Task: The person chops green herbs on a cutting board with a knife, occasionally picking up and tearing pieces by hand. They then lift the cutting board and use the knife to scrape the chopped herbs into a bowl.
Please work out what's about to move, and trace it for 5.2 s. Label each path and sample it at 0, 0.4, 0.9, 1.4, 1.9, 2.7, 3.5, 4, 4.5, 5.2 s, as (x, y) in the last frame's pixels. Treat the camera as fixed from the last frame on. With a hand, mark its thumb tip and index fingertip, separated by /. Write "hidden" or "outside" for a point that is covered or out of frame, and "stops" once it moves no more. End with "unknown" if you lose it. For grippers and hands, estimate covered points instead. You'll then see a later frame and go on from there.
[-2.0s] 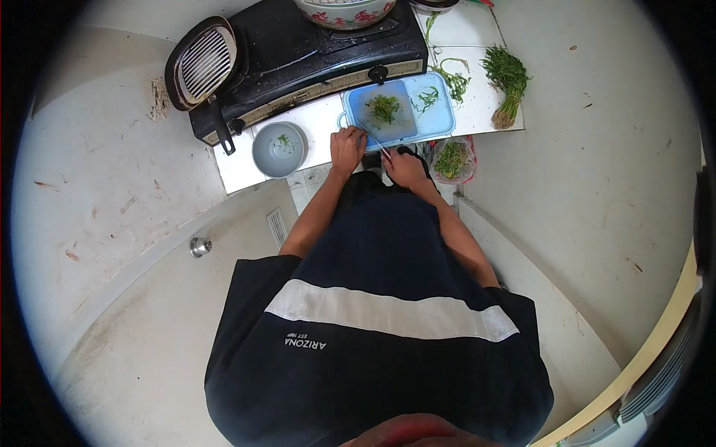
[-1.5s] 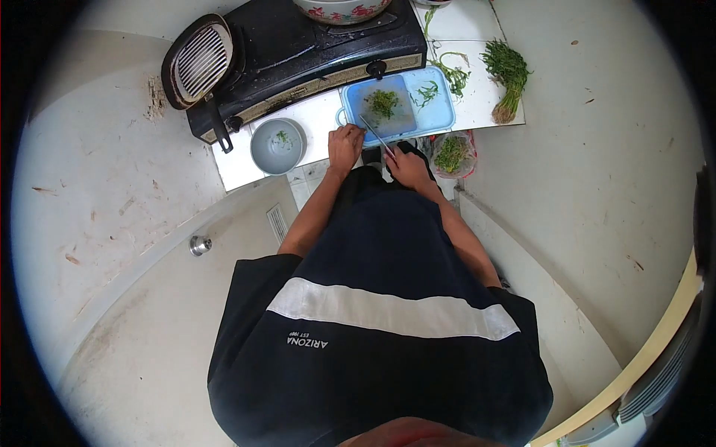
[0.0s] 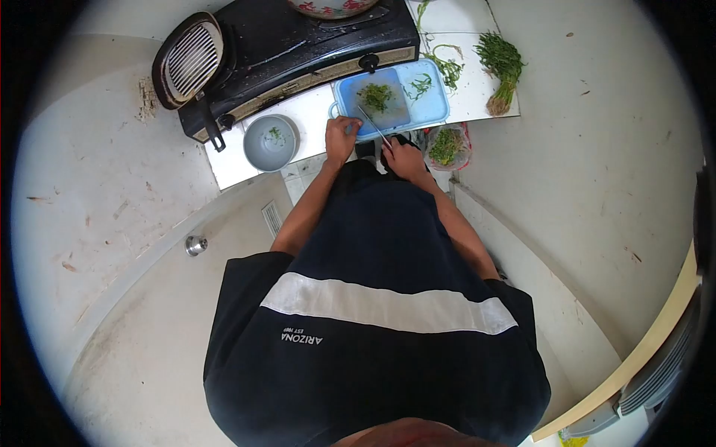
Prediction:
red-handled kitchen knife: (377, 129) (383, 127) (396, 127) (437, 131) (453, 142) (458, 136) (407, 119) (386, 129) (379, 132) (381, 133)
green herb sprigs: (421, 85) (421, 85) (421, 85) (421, 85) (423, 85) (426, 86) (363, 114) (358, 119) stops
left hand: (358, 124)/(358, 122) (360, 117)/(360, 105) (372, 123)/(375, 101) (420, 92)/(422, 85) (429, 85)/(435, 85) (435, 79)/(436, 76) (362, 105)/(366, 105) (357, 120)/(358, 117) (359, 123)/(360, 122) (357, 125)/(355, 116)
right hand: (384, 150)/(393, 148) (388, 143)/(397, 143) (402, 145)/(410, 147) (433, 149)/(438, 154) (448, 154)/(452, 159) (454, 148)/(456, 158) (410, 135)/(410, 139) (396, 144)/(403, 146) (387, 147)/(397, 146) (389, 147)/(397, 147)

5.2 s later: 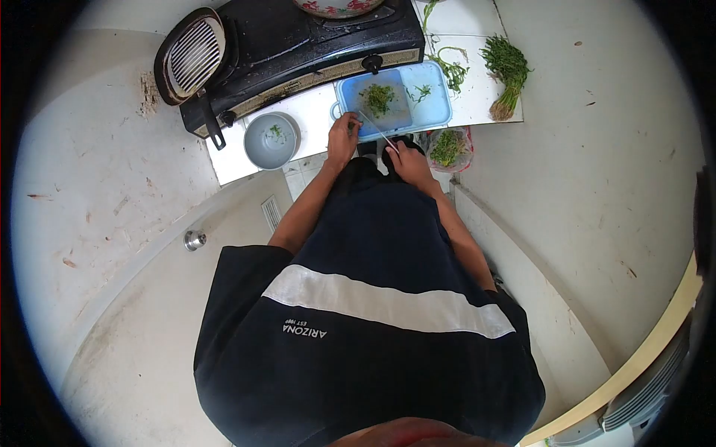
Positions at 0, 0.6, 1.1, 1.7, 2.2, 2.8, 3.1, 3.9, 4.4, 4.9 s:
right hand: (389, 149)/(398, 149) (385, 150)/(395, 148) (388, 150)/(398, 148) (382, 146)/(392, 144) (389, 148)/(399, 144) (382, 150)/(393, 147) (381, 148)/(392, 146) (375, 146)/(386, 143) (380, 147)/(391, 146) (374, 148)/(385, 147)

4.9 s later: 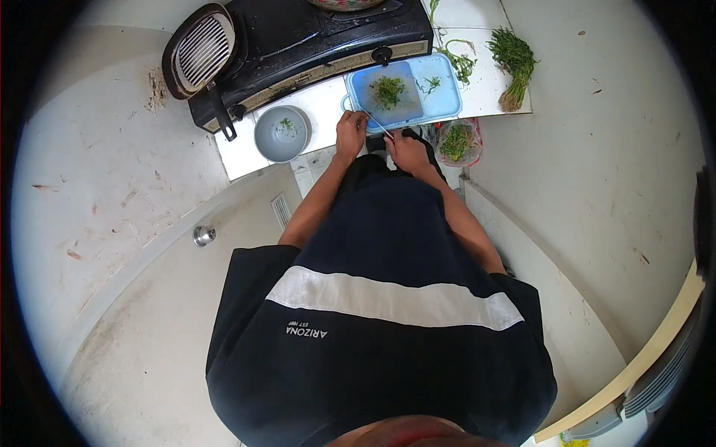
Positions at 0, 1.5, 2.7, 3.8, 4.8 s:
red-handled kitchen knife: (383, 129) (394, 121) (395, 125) (396, 125) (402, 126)
right hand: (386, 139)/(397, 139) (399, 137)/(409, 136) (399, 139)/(409, 139) (401, 141)/(410, 142) (406, 142)/(415, 146)

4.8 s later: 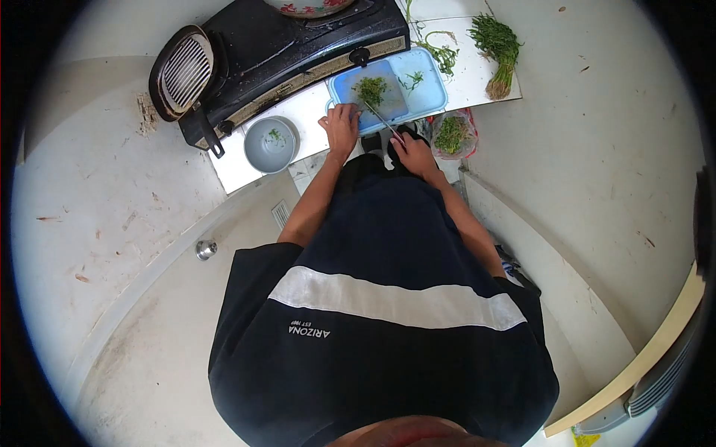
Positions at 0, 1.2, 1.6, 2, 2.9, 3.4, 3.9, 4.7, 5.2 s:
red-handled kitchen knife: (387, 125) (379, 130) (375, 125) (378, 126) (373, 125) (372, 122) (372, 124) (370, 124) (375, 116)
right hand: (393, 141)/(403, 144) (382, 141)/(393, 142) (379, 138)/(391, 138) (383, 139)/(393, 138) (378, 140)/(389, 141) (376, 136)/(388, 136) (377, 137)/(390, 137) (375, 138)/(387, 136) (382, 132)/(393, 133)

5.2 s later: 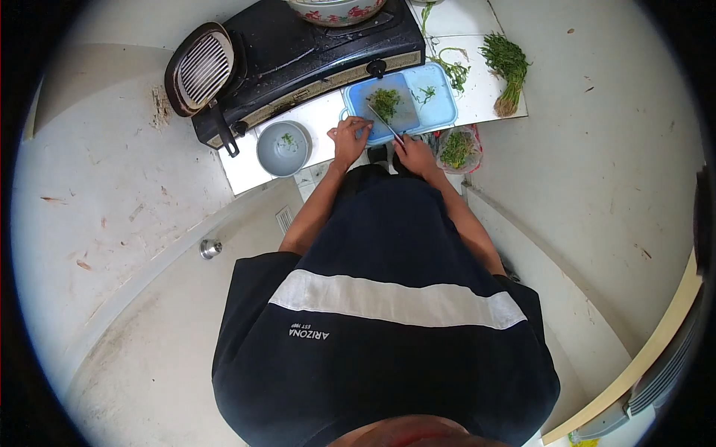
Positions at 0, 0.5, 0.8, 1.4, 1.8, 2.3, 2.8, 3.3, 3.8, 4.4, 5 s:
red-handled kitchen knife: (388, 127) (385, 143) (384, 140) (402, 131) (430, 133) (458, 150) (460, 149) (459, 151) (458, 147) (466, 87) (436, 85)
small green herb sprigs: (427, 94) (427, 94) (427, 94) (427, 94) (427, 94) (427, 94) (430, 94) (434, 88) (434, 91) (433, 96) (417, 103)
left hand: (368, 128)/(370, 123) (352, 125)/(354, 120) (351, 126)/(353, 122) (374, 128)/(380, 109) (396, 109)/(397, 97) (431, 106)/(426, 100) (431, 88)/(432, 87) (433, 86)/(437, 81) (431, 86)/(436, 77) (428, 94)/(427, 80) (418, 110)/(418, 97)
right hand: (394, 143)/(404, 144) (395, 155)/(400, 147) (396, 150)/(404, 146) (410, 141)/(417, 137) (431, 150)/(438, 151) (456, 161)/(458, 162) (459, 161)/(461, 163) (458, 163)/(461, 164) (456, 161)/(459, 163) (453, 107)/(453, 111) (423, 109)/(423, 105)

